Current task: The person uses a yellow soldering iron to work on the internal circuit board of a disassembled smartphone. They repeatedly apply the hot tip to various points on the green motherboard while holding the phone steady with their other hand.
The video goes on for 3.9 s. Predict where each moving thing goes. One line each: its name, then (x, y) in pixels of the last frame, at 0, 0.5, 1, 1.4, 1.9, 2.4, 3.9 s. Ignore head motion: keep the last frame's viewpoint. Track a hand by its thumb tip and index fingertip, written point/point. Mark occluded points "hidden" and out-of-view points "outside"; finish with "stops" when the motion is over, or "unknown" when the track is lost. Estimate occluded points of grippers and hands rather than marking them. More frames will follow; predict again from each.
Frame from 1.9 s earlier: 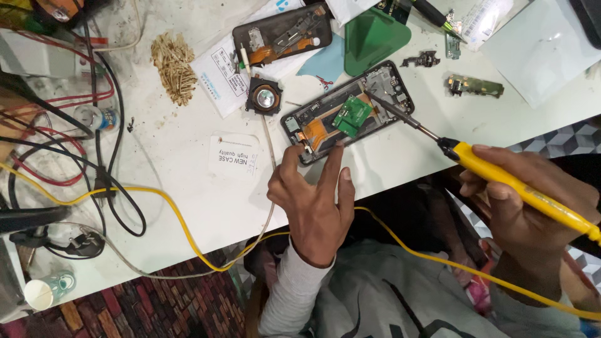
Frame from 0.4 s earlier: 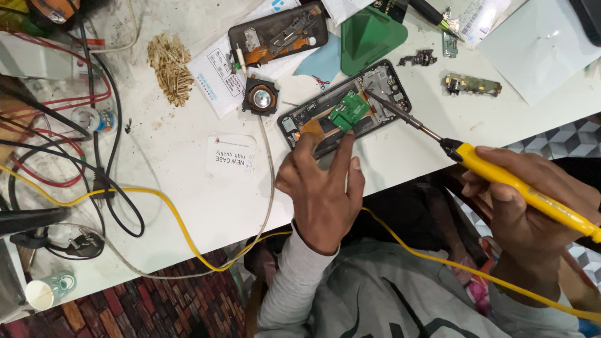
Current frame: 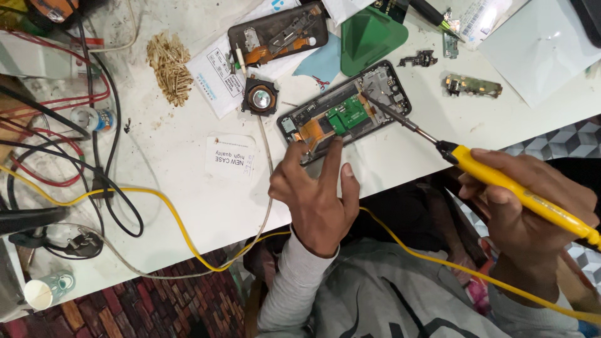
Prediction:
yellow soldering iron: (486, 173) (479, 176) (475, 178) (465, 180) (463, 183) (451, 178) (425, 139)
green phone circuit board: (347, 115) (345, 116) (343, 117) (343, 118) (343, 119) (343, 118) (329, 121)
left hand: (344, 167)/(337, 143) (346, 167)/(338, 141) (346, 167)/(335, 140) (346, 168)/(336, 140) (345, 167)/(336, 141) (346, 168)/(337, 140) (304, 185)/(303, 173)
right hand: (488, 170)/(484, 147) (479, 172)/(475, 148) (472, 173)/(470, 150) (458, 175)/(459, 151) (454, 181)/(456, 154) (433, 179)/(436, 146) (418, 153)/(410, 118)

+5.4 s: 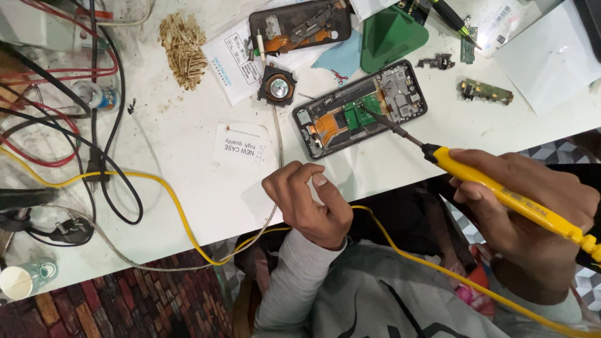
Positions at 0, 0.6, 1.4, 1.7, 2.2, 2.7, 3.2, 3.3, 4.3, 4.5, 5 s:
yellow soldering iron: (471, 176) (468, 167) (476, 101) (477, 158) (488, 194) (364, 158) (256, 108) (252, 103) (369, 154) (473, 213) (565, 288)
left hand: (318, 174)/(317, 166) (318, 174)/(317, 166) (317, 174)/(318, 165) (318, 174)/(320, 166) (317, 180)/(318, 170) (302, 281)/(310, 266) (311, 229)/(307, 218) (313, 224)/(310, 214) (317, 224)/(316, 221) (334, 227)/(332, 223) (337, 238)/(338, 232)
right hand: (455, 169)/(460, 144) (462, 160)/(461, 136) (474, 101)/(462, 91) (460, 163)/(455, 132) (493, 192)/(486, 166) (355, 159)/(349, 129) (251, 121)/(234, 89) (246, 119)/(230, 84) (371, 163)/(363, 129) (482, 230)/(477, 183) (576, 310)/(581, 262)

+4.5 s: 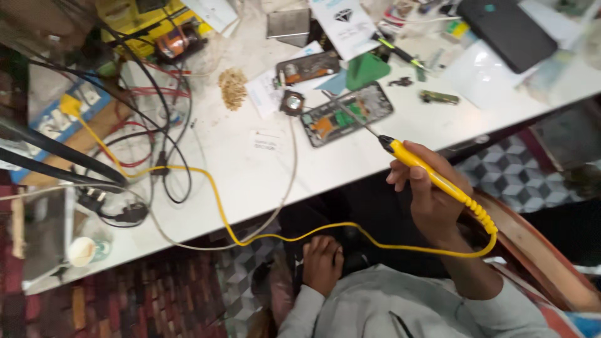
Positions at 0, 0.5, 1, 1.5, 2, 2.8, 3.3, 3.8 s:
yellow soldering iron: (410, 160) (484, 200) (473, 199) (447, 173) (440, 181) (445, 222) (449, 223) (426, 193)
left hand: (341, 250)/(339, 248) (345, 260)/(345, 255) (356, 272)/(352, 251) (349, 267)/(347, 249) (349, 250)/(346, 237) (353, 256)/(351, 246) stops
right hand: (416, 166)/(409, 143) (492, 208)/(487, 180) (477, 204)/(473, 180) (452, 176)/(449, 158) (440, 188)/(442, 174) (464, 220)/(443, 238) (479, 224)/(456, 224) (430, 202)/(425, 182)

